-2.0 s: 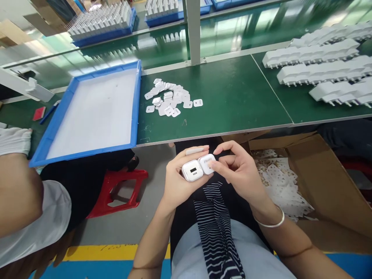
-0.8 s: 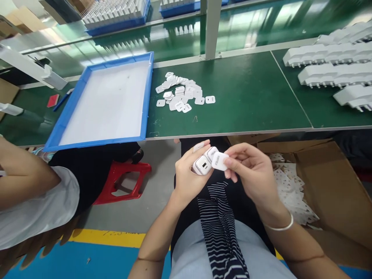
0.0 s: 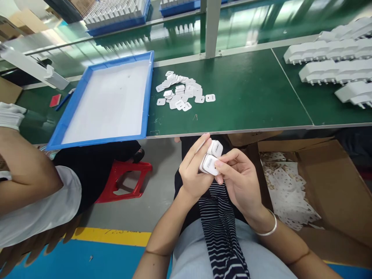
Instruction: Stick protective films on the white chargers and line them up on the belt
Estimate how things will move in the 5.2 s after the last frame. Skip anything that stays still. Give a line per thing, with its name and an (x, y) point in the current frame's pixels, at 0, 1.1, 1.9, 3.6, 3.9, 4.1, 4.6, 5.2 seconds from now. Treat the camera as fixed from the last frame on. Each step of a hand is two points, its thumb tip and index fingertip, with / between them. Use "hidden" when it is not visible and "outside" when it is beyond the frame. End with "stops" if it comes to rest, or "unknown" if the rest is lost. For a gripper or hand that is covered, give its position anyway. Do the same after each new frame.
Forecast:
pair of white chargers: (210, 158) (210, 158) (209, 160) hidden (97, 132) (99, 130) (108, 125) (108, 125)
pair of white chargers: hidden hidden hidden hidden hidden hidden (357, 83) (290, 105)
white protective film: (211, 164) (207, 164) (203, 165) hidden hidden hidden hidden hidden
white protective film: (201, 146) (201, 147) (198, 145) hidden hidden hidden hidden (213, 124)
right hand: (215, 162)/(224, 166) (207, 164)/(225, 164) (206, 172)/(221, 162) unknown

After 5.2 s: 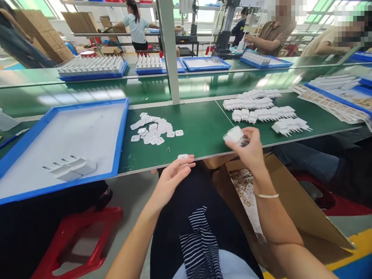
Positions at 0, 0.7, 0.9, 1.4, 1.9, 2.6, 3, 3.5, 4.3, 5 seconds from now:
pair of white chargers: (234, 137) (184, 171) (184, 174) (183, 190) (183, 193) (185, 194) (185, 195) (179, 193) (170, 194) (172, 196)
white protective film: (183, 157) (176, 158) (179, 158) (196, 159) (193, 184) (190, 185) (191, 187) (185, 185) (175, 187) (177, 190)
white protective film: (179, 133) (179, 133) (179, 133) (179, 133) (179, 133) (179, 133) (179, 133) (179, 133) (180, 134) (182, 162)
left hand: (189, 167)/(194, 160) (197, 173)/(186, 152) (197, 183)/(194, 161) (191, 196)/(193, 177) (189, 195)/(188, 172) (189, 195)/(190, 174) (187, 196)/(192, 175) (191, 196)/(187, 175) (181, 198)/(175, 179) (184, 201)/(177, 179)
right hand: (225, 143)/(240, 132) (190, 189)/(198, 160) (200, 169)/(195, 160) (198, 161)/(202, 166) (196, 182)/(193, 176) (193, 186)/(191, 180) (193, 185)/(196, 176) (186, 189)/(193, 175) (183, 136)/(182, 134) (182, 162)/(182, 155)

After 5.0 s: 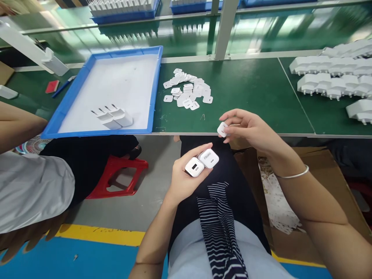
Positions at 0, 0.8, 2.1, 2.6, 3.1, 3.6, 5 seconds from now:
pair of white chargers: (202, 163) (209, 170) (212, 167) (213, 168) (213, 168) (216, 172) (202, 146)
white protective film: (209, 158) hidden (217, 158) (217, 158) (217, 159) (224, 170) (208, 142)
white protective film: (223, 129) (209, 176) (207, 173) (209, 174) (210, 173) (211, 176) (199, 150)
left hand: (213, 170)/(211, 147) (231, 180)/(212, 140) (220, 171)/(210, 138) (219, 171)/(212, 139) (219, 170)/(213, 140) (224, 177)/(213, 142) (205, 150)/(205, 125)
right hand: (220, 130)/(220, 122) (210, 169)/(202, 169) (214, 163)/(205, 164) (211, 166)/(210, 164) (212, 164)/(219, 164) (210, 166)/(220, 166) (211, 153)/(212, 134)

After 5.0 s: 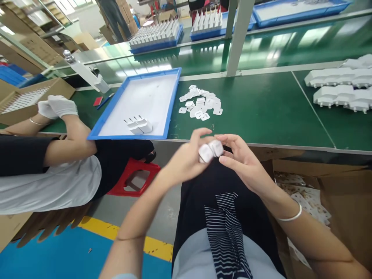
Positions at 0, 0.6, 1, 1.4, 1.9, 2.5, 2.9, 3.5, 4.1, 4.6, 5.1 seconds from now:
pair of white chargers: (210, 151) (166, 123) (146, 110) stops
pair of white chargers: hidden outside outside (292, 137) (227, 157) (216, 156) (226, 157) (204, 160) (199, 163) stops
white protective film: hidden hidden hidden hidden (218, 109) (218, 109) (218, 109) (218, 109) (219, 107) (218, 104) (211, 101)
right hand: (218, 158)/(219, 141) outside outside (271, 142)/(306, 125) (223, 171)/(237, 148) (217, 175)/(229, 149) (227, 163)/(222, 146) (218, 157)/(212, 160) (222, 108)/(220, 105) (218, 107)/(218, 103) (210, 105)/(216, 100)

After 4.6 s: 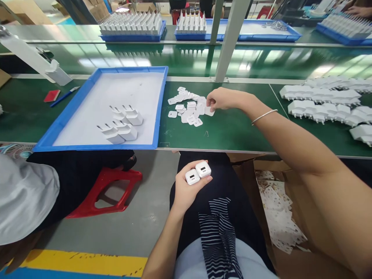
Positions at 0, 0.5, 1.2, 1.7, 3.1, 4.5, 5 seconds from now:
pair of white chargers: (198, 173) (195, 172) (194, 170) (212, 165) (222, 174) stops
white protective film: (209, 111) (203, 108) (211, 100) (215, 146) (235, 162) (231, 168) (230, 168)
white protective film: hidden hidden hidden (212, 147) (215, 158) stops
left hand: (212, 177)/(205, 163) (209, 177)/(203, 164) (210, 175)/(203, 159) (231, 171)/(220, 154) (226, 171)/(227, 160) stops
right hand: (208, 114)/(209, 110) (202, 112)/(208, 107) (214, 104)/(216, 103) (216, 147)/(220, 145) (233, 173)/(233, 157) (232, 176)/(229, 172) (232, 175)/(229, 172)

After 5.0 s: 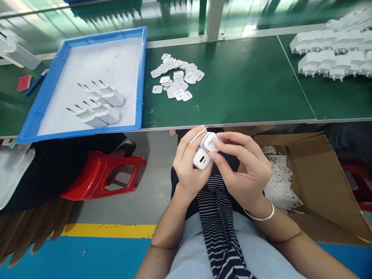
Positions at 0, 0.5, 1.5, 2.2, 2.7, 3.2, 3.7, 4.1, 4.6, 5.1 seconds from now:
pair of white chargers: (206, 151) (206, 151) (203, 152) (201, 159) (201, 157) (203, 158) (206, 164) (204, 155) stops
white protective film: (211, 142) (211, 141) (209, 145) (208, 153) (208, 152) (210, 153) (213, 160) (211, 149) (212, 145) (211, 145)
white protective film: (198, 136) (197, 135) (204, 133) (210, 138) (209, 138) (216, 138) (217, 149) (223, 145) (201, 160) (201, 159)
left hand: (214, 149)/(210, 134) (213, 148)/(210, 134) (221, 151)/(214, 136) (220, 161)/(214, 144) (222, 165)/(214, 144) (217, 160)/(214, 144) (212, 164)/(218, 152) (213, 155)/(210, 142) (206, 151)/(208, 140) (206, 151)/(208, 140)
right hand: (217, 151)/(212, 147) (215, 150)/(210, 148) (218, 146)/(218, 139) (218, 144)/(218, 141) (213, 141)/(212, 143) (222, 140)/(220, 138) (218, 159)/(217, 151) (223, 154)/(224, 146) (206, 169)/(201, 164) (206, 166)/(203, 166)

